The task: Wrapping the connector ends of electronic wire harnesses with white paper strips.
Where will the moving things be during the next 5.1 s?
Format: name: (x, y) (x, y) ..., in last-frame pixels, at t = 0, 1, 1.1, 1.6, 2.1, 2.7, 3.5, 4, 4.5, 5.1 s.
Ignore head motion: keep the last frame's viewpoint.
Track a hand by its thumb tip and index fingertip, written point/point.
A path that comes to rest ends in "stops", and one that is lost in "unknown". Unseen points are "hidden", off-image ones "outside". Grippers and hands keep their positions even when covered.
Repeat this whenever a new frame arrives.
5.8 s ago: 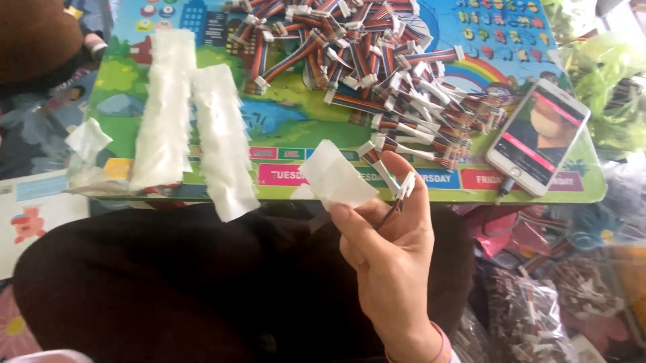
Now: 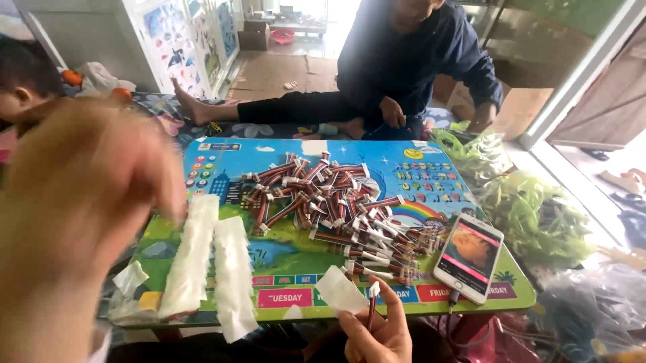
white paper strip: (340, 290) (339, 297) (340, 300) (329, 298) (332, 295) (331, 313) (333, 313) (353, 338) (372, 327) (329, 330)
multicolored wire harness with white connectors: (371, 307) (383, 302) (392, 299) (391, 331) (386, 338) (381, 346) (372, 338) outside (413, 350) (356, 362)
left hand: (123, 180)/(111, 194) (315, 306)/(314, 303) (311, 311)/(311, 306) (307, 299)/(302, 299) (306, 326)/(308, 314) (302, 315)/(300, 310) (320, 327)/(320, 313) (250, 263)/(250, 261) (293, 329)/(294, 320) (315, 345)/(316, 339)
right hand: (349, 323)/(373, 282) (350, 312)/(358, 277) (364, 306)/(365, 275) (344, 319)/(332, 325) (340, 321)/(336, 309) (332, 335)/(329, 319) (332, 330)/(327, 319) outside (385, 351)/(387, 357) outside/(339, 355)

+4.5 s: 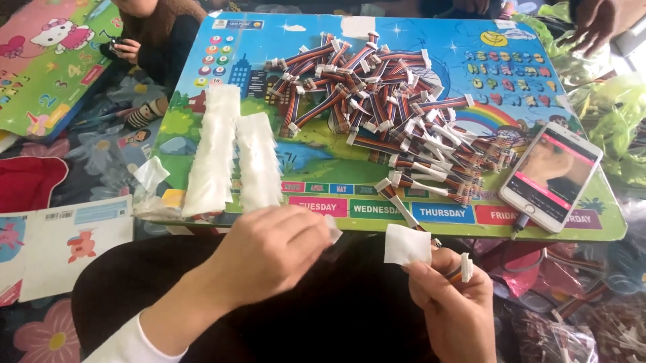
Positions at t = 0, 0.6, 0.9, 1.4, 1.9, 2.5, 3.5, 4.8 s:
white paper strip: (408, 245) (360, 245) (318, 229) (353, 268) (358, 270) (342, 162) (372, 236) (369, 241)
multicolored wire harness with white connectors: (454, 272) (388, 278) (420, 247) (414, 255) (363, 239) (363, 244) (385, 216) (371, 262)
left hand: (321, 241)/(322, 232) (344, 258)/(346, 253) (310, 242)/(307, 230) (359, 280)/(340, 265) (361, 272)/(355, 275) (358, 250)/(335, 166) (385, 234)/(379, 235) (354, 268)/(368, 261)
right hand: (420, 270)/(423, 276) (366, 280)/(370, 269) (405, 256)/(402, 228) (398, 266)/(386, 250) (394, 265)/(379, 235) (379, 259)/(369, 246) (393, 249)/(392, 227) (377, 276)/(388, 274)

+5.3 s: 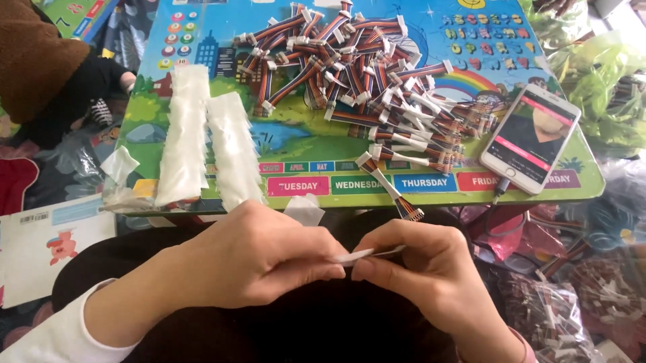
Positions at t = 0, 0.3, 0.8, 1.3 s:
white paper strip: (352, 256) (349, 249) (346, 240) hidden
multicolored wire harness with white connectors: (369, 254) (364, 250) (349, 240) (395, 167)
left hand: (333, 278)/(334, 271) (326, 255)/(332, 246) (337, 244)/(337, 234) (289, 135)/(294, 129)
right hand: (367, 269)/(361, 256) (364, 264)/(359, 249) (358, 247)/(352, 235) (398, 174)/(390, 173)

